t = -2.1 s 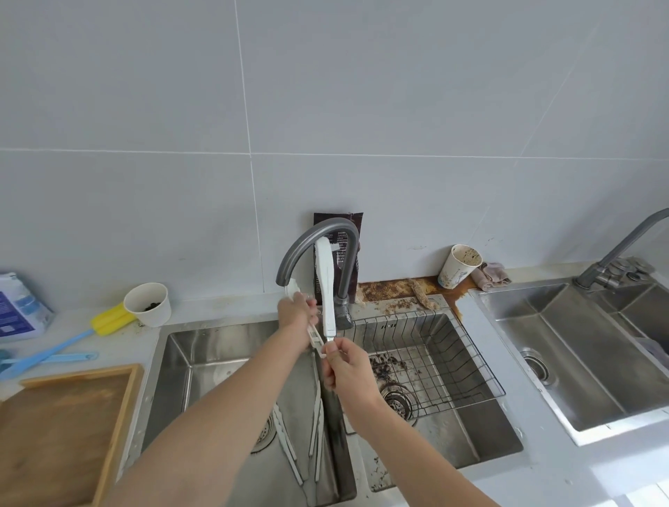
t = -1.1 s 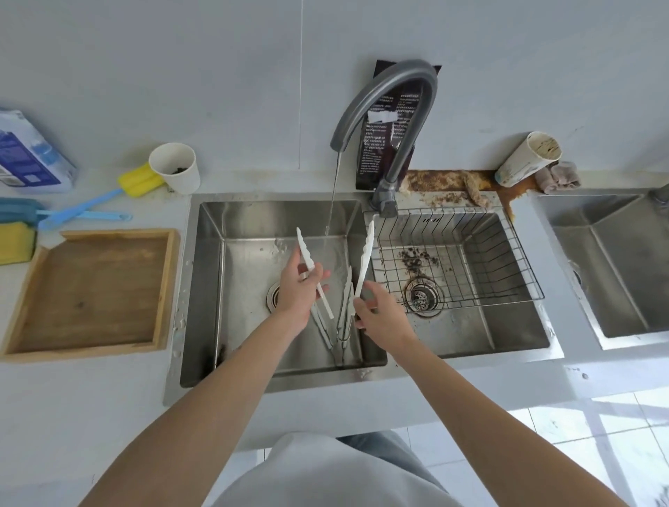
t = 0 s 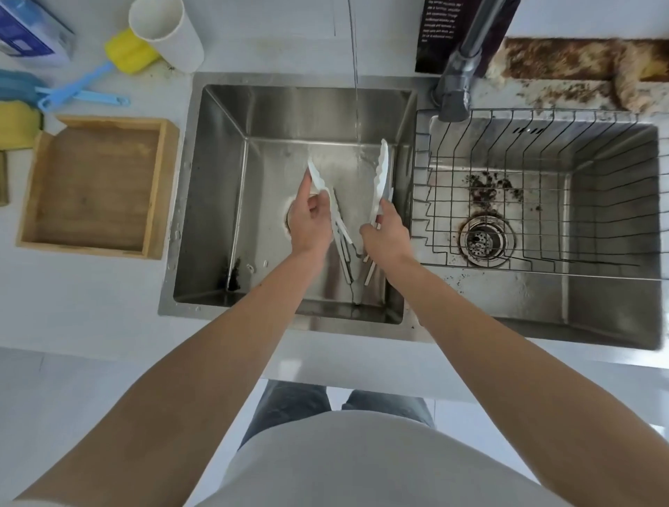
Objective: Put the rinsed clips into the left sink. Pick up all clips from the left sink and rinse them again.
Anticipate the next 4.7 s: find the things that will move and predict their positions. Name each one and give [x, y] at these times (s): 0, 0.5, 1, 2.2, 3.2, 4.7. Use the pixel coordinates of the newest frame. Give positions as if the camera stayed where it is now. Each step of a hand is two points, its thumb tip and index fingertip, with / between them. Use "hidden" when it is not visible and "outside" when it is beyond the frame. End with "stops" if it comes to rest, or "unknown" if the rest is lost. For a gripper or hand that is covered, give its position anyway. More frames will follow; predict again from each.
white plastic tongs (clip): [355, 212] [354, 206] [362, 206] [344, 235] [332, 118] [324, 76]
bunch of white plastic tongs (clips): [358, 249] [358, 249] [358, 249] [346, 247] [320, 105] [308, 26]
left hand: [323, 195]/[312, 172] [331, 186]/[319, 171] [342, 183]/[331, 159] [344, 237]/[315, 207] [299, 103]/[290, 105] [311, 66]/[313, 63]
right hand: [368, 226]/[375, 200] [362, 214]/[385, 182] [369, 205]/[379, 198] [368, 251]/[382, 239] [342, 75]/[345, 103] outside/[350, 34]

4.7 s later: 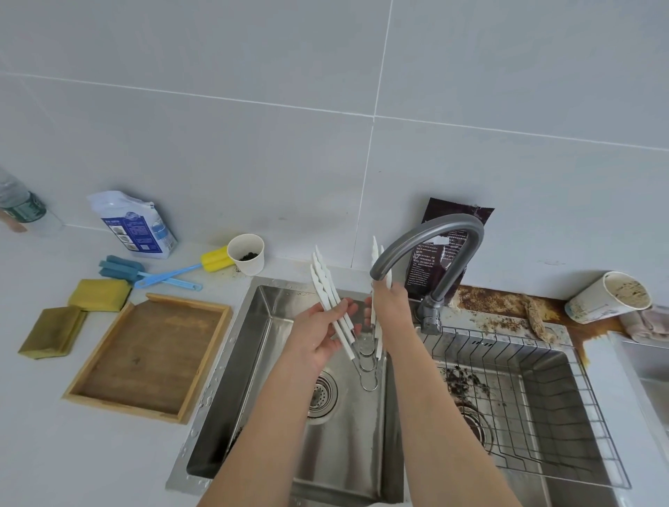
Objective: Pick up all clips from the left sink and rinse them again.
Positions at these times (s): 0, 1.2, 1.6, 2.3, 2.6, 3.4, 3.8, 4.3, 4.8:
white plastic tongs (clip): [356, 312] [363, 320] [356, 318] [351, 317] [357, 318] [409, 328] [409, 330] [404, 330] [409, 328]
bunch of white plastic tongs (clips): [355, 295] [362, 302] [356, 300] [351, 298] [357, 297] [411, 305] [412, 304] [406, 307] [413, 305]
left hand: [352, 309]/[352, 306] [358, 313]/[360, 309] [351, 311]/[353, 308] [345, 310]/[345, 306] [350, 309]/[350, 304] [387, 279]/[391, 286] [376, 268]/[384, 278] [384, 271]/[382, 277] [389, 268]/[388, 276]
right hand: [381, 267]/[371, 288] [396, 265]/[379, 286] [381, 270]/[374, 289] [369, 277]/[371, 281] [376, 285]/[376, 277] [430, 298]/[424, 297] [429, 298]/[426, 292] [428, 300]/[425, 293] [436, 297]/[433, 293]

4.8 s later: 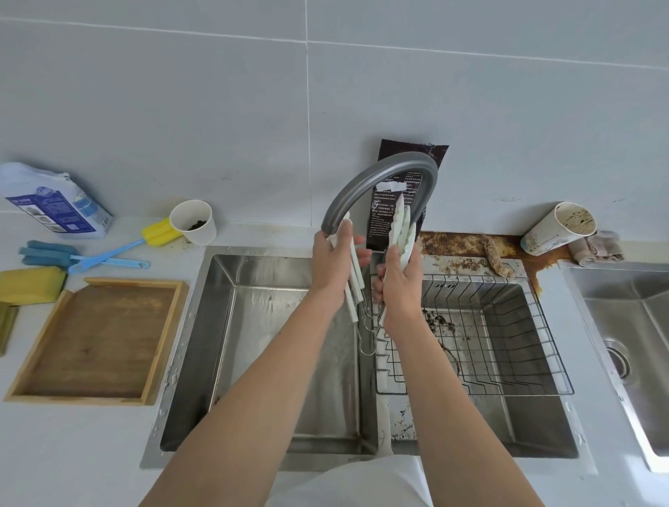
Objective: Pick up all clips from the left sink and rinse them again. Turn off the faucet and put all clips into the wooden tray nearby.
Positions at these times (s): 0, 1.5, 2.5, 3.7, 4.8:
white plastic tongs (clip): [369, 280] [353, 279] [345, 298] [332, 310] [295, 358]
bunch of white plastic tongs (clips): [371, 256] [352, 253] [343, 273] [327, 284] [292, 326]
gray faucet handle: [394, 274] [394, 274] [394, 274] [394, 261] [388, 287]
left hand: [343, 221]/[344, 229] [324, 230]/[332, 242] [335, 287]/[333, 280] [321, 306]/[317, 294] [282, 348]/[278, 332]
right hand: [394, 246]/[391, 241] [377, 244]/[375, 240] [362, 261]/[363, 250] [410, 259]/[397, 267] [303, 374]/[302, 364]

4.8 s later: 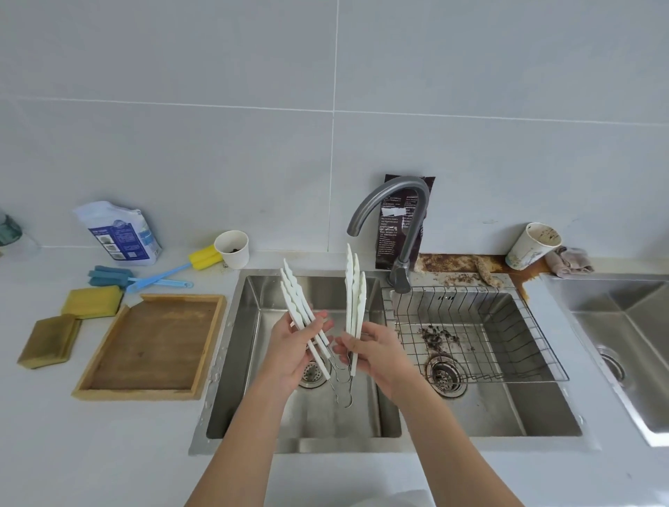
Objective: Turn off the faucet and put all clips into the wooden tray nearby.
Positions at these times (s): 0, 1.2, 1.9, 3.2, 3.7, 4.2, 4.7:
white plastic tongs (clip): [332, 329] [317, 332] [329, 324] stops
bunch of white plastic tongs (clips): [329, 304] [315, 309] [328, 298] [328, 305] [325, 298] stops
left hand: [322, 321]/[317, 312] [313, 343]/[310, 338] [323, 331]/[321, 323] stops
right hand: [340, 340]/[338, 335] [323, 342]/[324, 338] [336, 331]/[335, 327] [338, 324]/[336, 327] stops

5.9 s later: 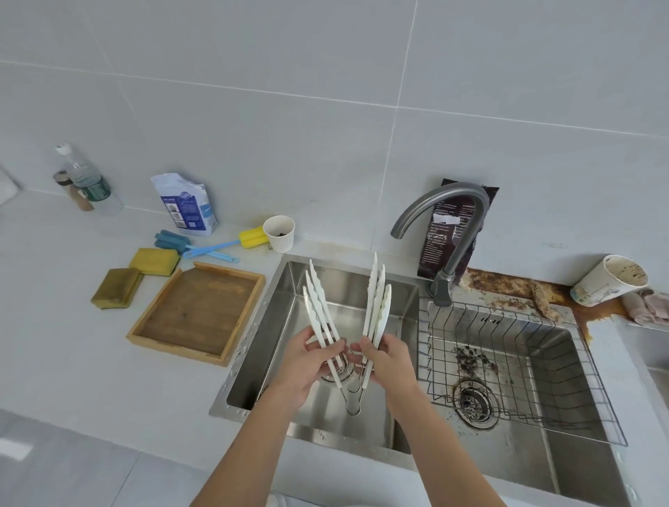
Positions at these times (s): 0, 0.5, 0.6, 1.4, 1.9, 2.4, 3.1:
white plastic tongs (clip): [349, 339] [311, 346] [301, 336] [204, 290] [206, 308] [210, 313] [197, 312]
bunch of white plastic tongs (clips): [348, 312] [308, 317] [299, 309] [204, 272] [204, 293] [204, 298] [193, 296]
left hand: [343, 348]/[337, 335] [293, 338]/[293, 331] [285, 331]/[285, 323] [191, 295]/[187, 281] [194, 309]/[191, 305] [197, 312]/[188, 317] [190, 290]/[166, 270]
right hand: [362, 341]/[360, 340] [322, 345]/[320, 343] [314, 338]/[313, 335] [216, 289]/[216, 283] [217, 303]/[218, 299] [220, 313]/[225, 309] [209, 281]/[213, 258]

